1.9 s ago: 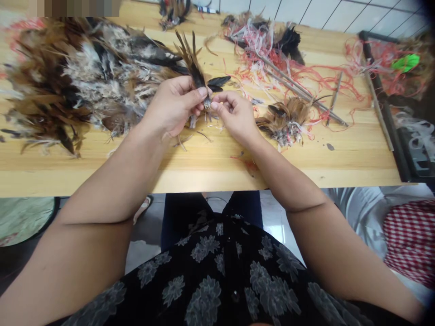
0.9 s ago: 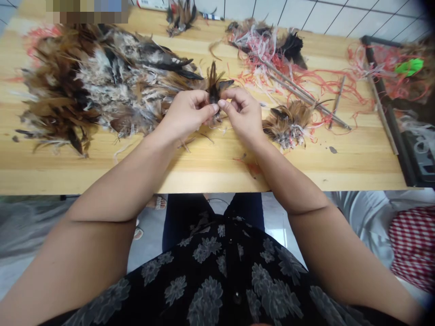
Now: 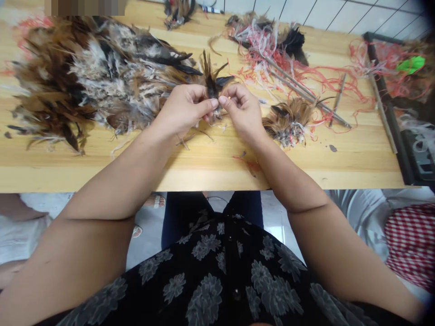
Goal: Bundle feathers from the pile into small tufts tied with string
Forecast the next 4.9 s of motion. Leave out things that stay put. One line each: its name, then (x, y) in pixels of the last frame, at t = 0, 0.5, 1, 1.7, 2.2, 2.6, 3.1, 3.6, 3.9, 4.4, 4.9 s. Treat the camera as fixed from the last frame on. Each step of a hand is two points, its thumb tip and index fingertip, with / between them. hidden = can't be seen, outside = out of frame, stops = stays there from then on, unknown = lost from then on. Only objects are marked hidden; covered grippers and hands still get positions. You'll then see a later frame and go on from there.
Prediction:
brown and black feather tuft: (212, 83) (206, 79) (211, 88) (204, 76) (215, 84) (227, 78) (227, 78) (226, 81) (223, 84) (222, 83) (217, 87)
right hand: (209, 91)/(218, 101) (205, 93)/(213, 102) (201, 101)/(212, 115) (203, 92)/(210, 110) (201, 104)/(212, 116) (209, 91)/(215, 112) (213, 92)/(216, 111) (210, 95)/(216, 112) (205, 97)/(216, 115) (203, 97)/(214, 116) (198, 101)/(211, 117)

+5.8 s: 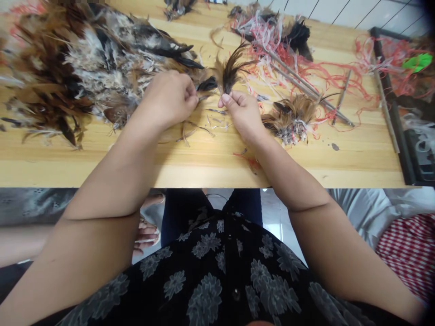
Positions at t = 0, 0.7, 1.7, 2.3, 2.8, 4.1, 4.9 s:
brown and black feather tuft: (229, 74) (224, 80) (234, 72) (233, 77) (224, 82) (220, 78) (206, 63)
left hand: (191, 101)/(190, 101) (225, 91)/(207, 94) (187, 106)/(195, 106) (198, 69)/(187, 74) (212, 79)/(208, 80) (230, 98)/(210, 100) (221, 78)/(207, 93)
right hand: (212, 84)/(218, 108) (205, 97)/(210, 112) (222, 91)/(224, 105) (220, 94)/(221, 105) (207, 100)/(210, 108) (200, 88)/(214, 109) (204, 91)/(212, 106)

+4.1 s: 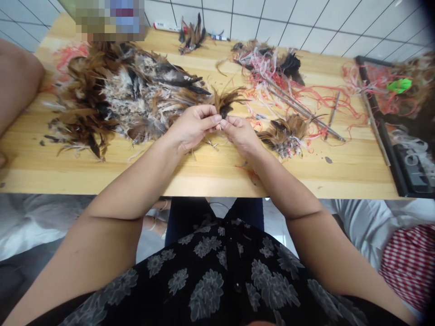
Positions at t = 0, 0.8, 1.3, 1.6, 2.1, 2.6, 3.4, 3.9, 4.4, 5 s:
brown and black feather tuft: (224, 103) (212, 93) (221, 102) (223, 103) (229, 97) (229, 98) (231, 100) (239, 95) (246, 91) (236, 97)
left hand: (232, 118)/(215, 120) (224, 103)/(213, 114) (226, 110)/(211, 117) (226, 112)/(214, 117) (205, 133)/(204, 131) (225, 106)/(210, 109) (228, 111)/(213, 111) (219, 121)/(216, 120) (219, 113)/(215, 119) (223, 118)/(217, 121)
right hand: (208, 114)/(218, 127) (211, 115)/(217, 125) (208, 116)/(218, 123) (210, 113)/(219, 124) (217, 107)/(223, 122) stops

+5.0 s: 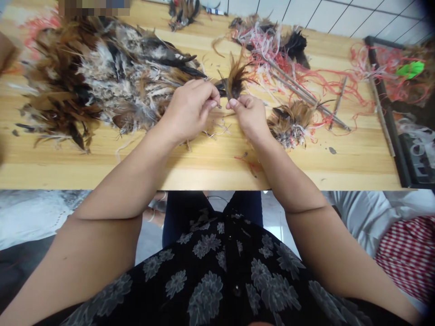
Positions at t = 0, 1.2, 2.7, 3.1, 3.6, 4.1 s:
brown and black feather tuft: (235, 81) (244, 75) (225, 85) (225, 88) stops
left hand: (222, 105)/(214, 108) (204, 100)/(192, 99) (216, 103)/(211, 104) (218, 108)/(215, 104) (226, 107)/(212, 105) (216, 101)/(210, 97)
right hand: (222, 97)/(224, 110) (229, 86)/(231, 105) (210, 100)/(217, 116) (213, 106)/(228, 116) (204, 101)/(218, 118) (209, 104)/(217, 118)

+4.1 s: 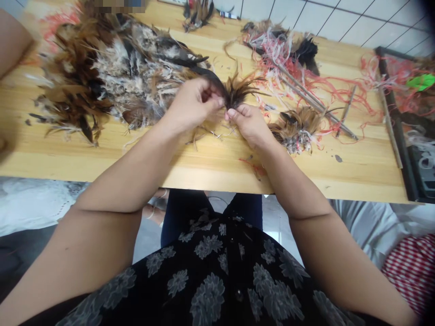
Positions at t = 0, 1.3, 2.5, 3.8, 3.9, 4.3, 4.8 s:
brown and black feather tuft: (232, 92) (234, 90) (241, 83) (246, 80) (246, 80) (244, 83) (241, 84)
long black feather: (230, 88) (230, 88) (230, 88) (221, 95) (221, 92) (257, 56) (254, 39)
left hand: (225, 102)/(219, 98) (230, 97)/(214, 98) (197, 143)/(192, 140) (207, 99)/(198, 101) (207, 97)/(197, 99) (226, 108)/(217, 111) (234, 103)/(218, 107)
right hand: (217, 105)/(224, 119) (217, 98)/(222, 117) (228, 95)/(229, 113) (229, 91)/(232, 109) (229, 91)/(232, 109) (228, 96)/(231, 113) (220, 99)/(234, 118)

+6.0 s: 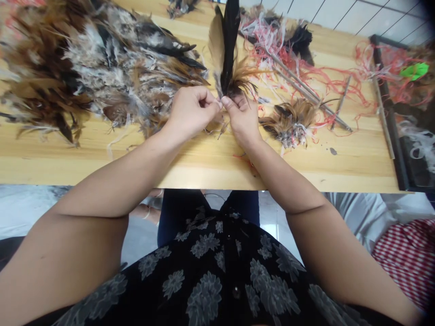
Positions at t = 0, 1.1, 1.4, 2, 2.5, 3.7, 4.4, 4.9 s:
brown and black feather tuft: (230, 71) (212, 72) (207, 71) (230, 64) (247, 58) (226, 68) (237, 67) (244, 64)
long black feather: (231, 32) (202, 39) (191, 41) (233, 29) (263, 20) (237, 24) (254, 28) (262, 26)
short white string: hidden hidden hidden hidden hidden (204, 87) (197, 81) (191, 78)
left hand: (224, 104)/(212, 111) (222, 103)/(211, 108) (223, 102)/(209, 103) (223, 117)/(215, 118) (215, 124)/(215, 127) (224, 84)/(207, 89) (225, 85)/(207, 81) (210, 81)/(201, 81)
right hand: (215, 91)/(220, 104) (196, 97)/(212, 117) (196, 96)/(212, 116) unknown

